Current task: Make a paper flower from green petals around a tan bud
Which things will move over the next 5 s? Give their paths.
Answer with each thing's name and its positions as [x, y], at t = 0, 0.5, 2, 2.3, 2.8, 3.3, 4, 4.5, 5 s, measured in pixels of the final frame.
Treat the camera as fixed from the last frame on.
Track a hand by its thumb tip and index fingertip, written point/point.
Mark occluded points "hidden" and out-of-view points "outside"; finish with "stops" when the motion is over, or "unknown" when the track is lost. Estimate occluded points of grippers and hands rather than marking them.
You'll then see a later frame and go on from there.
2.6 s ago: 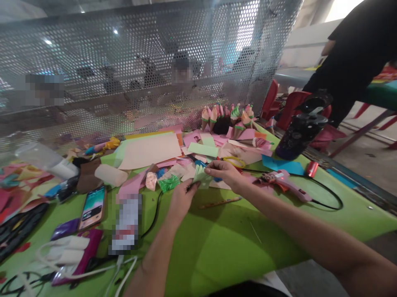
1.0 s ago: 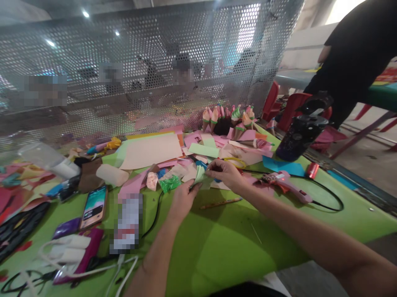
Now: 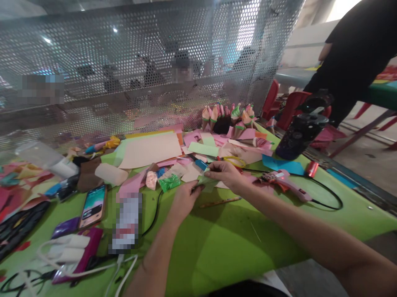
light green folded paper petal: [205, 179] [203, 175] [196, 172] [193, 179] [200, 184] [201, 185] [204, 184] [194, 179] [200, 181]
left hand: [202, 186]/[202, 194] [200, 183]/[203, 188] [192, 175]/[197, 177] [194, 177]/[197, 175] [202, 183]/[208, 182] [205, 187]/[210, 182] [206, 186]/[208, 187] [195, 177]/[200, 180] [194, 177]/[196, 178]
right hand: [202, 174]/[208, 176] [204, 171]/[203, 171] [203, 178]/[204, 178] [197, 197]/[197, 193] [203, 178]/[200, 177] [202, 180]/[200, 180] [205, 177]/[204, 179] [199, 185]/[203, 182] [205, 173]/[207, 176]

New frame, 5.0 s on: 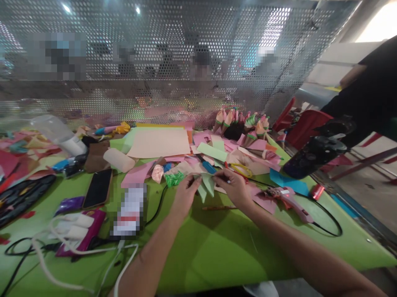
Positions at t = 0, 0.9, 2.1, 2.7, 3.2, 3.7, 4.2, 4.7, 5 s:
light green folded paper petal: [207, 182] [193, 171] [197, 176] [202, 183] stops
pink hot glue gun: [287, 197] [290, 197] [224, 170] [220, 181] stops
left hand: [202, 178]/[203, 179] [190, 172]/[185, 168] [191, 173]/[188, 176] [195, 178]/[193, 181] stops
right hand: [213, 176]/[213, 179] [294, 197]/[293, 197] [221, 183]/[222, 182] [214, 191]/[209, 181] stops

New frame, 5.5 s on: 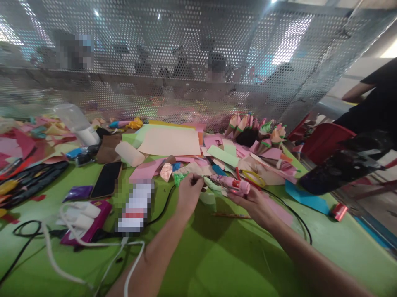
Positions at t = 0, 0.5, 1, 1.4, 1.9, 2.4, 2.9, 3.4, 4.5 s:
light green folded paper petal: [213, 185] [212, 184] [210, 182] [210, 182] [210, 182] [209, 181] [209, 180] [208, 179] [206, 177]
left hand: [204, 180]/[202, 183] [204, 179]/[203, 182] [202, 177]/[201, 180] [202, 177]/[201, 181] [201, 176]/[200, 179] [201, 174]/[198, 177] [200, 174]/[198, 177] [199, 174]/[198, 176] [198, 172]/[196, 174]

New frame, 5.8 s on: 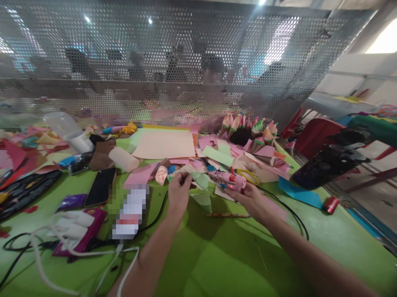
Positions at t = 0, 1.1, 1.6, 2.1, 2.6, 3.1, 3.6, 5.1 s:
light green folded paper petal: [201, 180] [201, 175] [203, 179] [199, 176] [207, 179] [214, 184] stops
light green folded paper petal: [203, 199] [203, 199] [203, 199] [202, 198] [214, 189] [220, 192] stops
pink hot glue gun: [230, 180] [301, 204] [290, 213] stops
left hand: [194, 174]/[191, 178] [194, 171]/[189, 173] [196, 173]/[190, 175] [188, 171]/[185, 173] [201, 177]/[197, 179] [207, 182]/[204, 182] stops
right hand: [223, 189]/[221, 186] [291, 206]/[299, 213] [298, 212]/[312, 226] [209, 202]/[208, 196] [217, 192]/[218, 190] [218, 183]/[220, 184] [220, 182]/[223, 183] [219, 182]/[225, 182]

